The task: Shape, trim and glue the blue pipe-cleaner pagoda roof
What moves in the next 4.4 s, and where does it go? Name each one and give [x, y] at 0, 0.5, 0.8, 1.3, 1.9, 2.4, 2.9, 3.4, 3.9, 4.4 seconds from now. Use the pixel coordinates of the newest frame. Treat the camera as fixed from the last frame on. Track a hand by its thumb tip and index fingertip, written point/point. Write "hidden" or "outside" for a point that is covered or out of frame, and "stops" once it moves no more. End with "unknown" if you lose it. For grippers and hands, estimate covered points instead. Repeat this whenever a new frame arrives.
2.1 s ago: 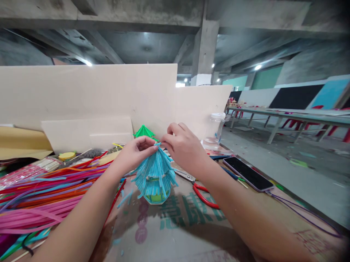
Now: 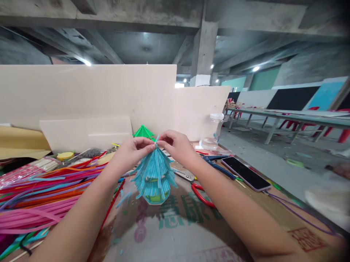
left hand: [157, 146]/[156, 148] [156, 145]/[152, 146] [157, 145]/[154, 147] [158, 144]/[155, 148] [154, 147]/[147, 146] [155, 147]/[153, 145] [154, 147]/[153, 149] [156, 147]/[153, 148] [157, 147]/[155, 147] [158, 148]/[156, 148]
right hand: [158, 142]/[158, 144] [158, 143]/[155, 144] [157, 144]/[156, 145] [155, 145]/[153, 144] [155, 146]/[152, 146] [155, 148]/[152, 147] [156, 147]/[153, 147] [157, 148]/[154, 147] [169, 129]/[163, 130] [168, 129]/[169, 137]

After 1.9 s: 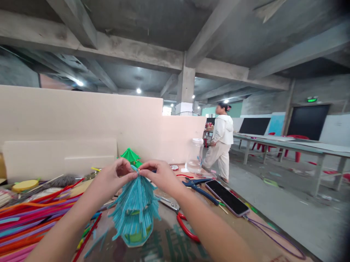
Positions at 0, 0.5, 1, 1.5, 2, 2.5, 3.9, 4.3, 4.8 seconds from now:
left hand: [138, 174]/[131, 173] [138, 174]/[137, 171] [138, 174]/[136, 176] [139, 174]/[137, 175] [141, 174]/[139, 173] [141, 175]/[140, 174] stops
right hand: [139, 173]/[136, 172] [139, 175]/[136, 174] [140, 174]/[137, 174] [141, 174]/[138, 173] [152, 157]/[147, 158] [152, 157]/[152, 164] [146, 168]/[143, 169] [146, 171]/[145, 172] [148, 172]/[145, 174]

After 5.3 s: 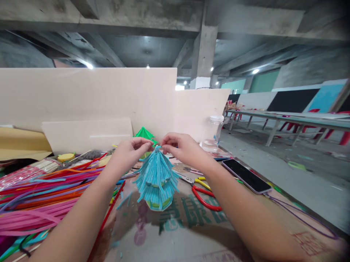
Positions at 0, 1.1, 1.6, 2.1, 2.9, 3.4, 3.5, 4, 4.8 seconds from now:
blue pipe-cleaner pagoda: [157, 180] [157, 180] [157, 181] [154, 178] [155, 181] [155, 182] [155, 183] [154, 182] [152, 187]
left hand: [153, 143]/[153, 147] [154, 144]/[150, 147] [163, 152]/[159, 151] [158, 150]/[154, 145] [159, 149]/[158, 151] [160, 149]/[156, 150] [160, 148]/[157, 149] [158, 147]/[157, 147] [153, 153]/[150, 155]
right hand: [164, 147]/[161, 149] [164, 148]/[161, 149] [163, 147]/[160, 148] [159, 146]/[160, 147] [160, 146]/[159, 148] [160, 146]/[158, 148] [160, 146]/[158, 145] [161, 148]/[158, 149] [154, 154]/[153, 152]

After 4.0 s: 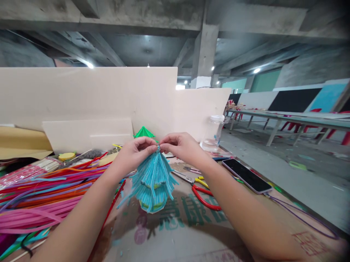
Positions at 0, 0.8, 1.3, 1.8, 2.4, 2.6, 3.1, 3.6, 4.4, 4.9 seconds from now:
blue pipe-cleaner pagoda: [154, 181] [153, 186] [154, 185] [154, 185] [157, 183] [157, 183] [158, 183] [158, 185] [157, 192] [153, 191]
left hand: [159, 147]/[157, 147] [154, 152]/[151, 155] [153, 150]/[151, 154] [158, 152]/[153, 150] [157, 149]/[157, 149] [158, 148]/[157, 151] [159, 148]/[159, 151] [160, 151]/[159, 152] [161, 153]/[163, 149] [155, 151]/[157, 154]
right hand: [162, 147]/[159, 149] [155, 153]/[153, 152] [154, 152]/[155, 151] [156, 155]/[152, 153] [159, 150]/[159, 151] [161, 150]/[158, 152] [164, 146]/[161, 148] [163, 149]/[160, 150] [162, 162]/[163, 164] [155, 160]/[159, 163]

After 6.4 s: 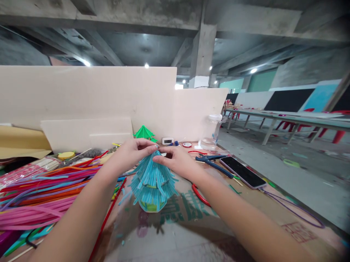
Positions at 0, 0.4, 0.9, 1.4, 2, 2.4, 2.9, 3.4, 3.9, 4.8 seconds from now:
blue pipe-cleaner pagoda: [153, 182] [152, 181] [152, 179] [153, 180] [157, 177] [157, 176] stops
left hand: [159, 148]/[159, 149] [154, 147]/[154, 151] [156, 144]/[153, 148] [151, 163]/[154, 149] [159, 148]/[158, 150] [157, 142]/[158, 141] [155, 144]/[155, 144] [155, 144]/[156, 143] [158, 143]/[158, 147] [154, 166]/[157, 152]
right hand: [153, 159]/[152, 157] [152, 160]/[150, 156] [153, 158]/[151, 153] [166, 155]/[163, 154] [169, 163]/[161, 154] [167, 164]/[159, 155] [166, 165]/[158, 156] [165, 165]/[158, 157] [165, 164]/[158, 156] [169, 168]/[160, 149]

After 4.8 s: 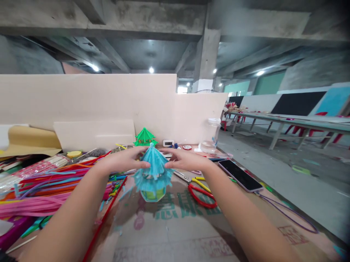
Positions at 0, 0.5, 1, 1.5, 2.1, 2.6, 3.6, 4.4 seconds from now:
blue pipe-cleaner pagoda: [153, 173] [146, 171] [145, 168] [146, 168] [147, 165] stops
left hand: [151, 165]/[155, 153] [132, 155]/[136, 154] [136, 162]/[136, 154] [137, 161]/[137, 151] [155, 139]/[154, 142] [154, 141]/[153, 142] [155, 141]/[155, 143] [153, 142]/[153, 144]
right hand: [164, 168]/[158, 150] [162, 162]/[159, 159] [158, 163]/[160, 165] [179, 163]/[179, 163] [164, 147]/[167, 150] [160, 167]/[161, 163] [164, 167]/[164, 165] [166, 162]/[165, 162]

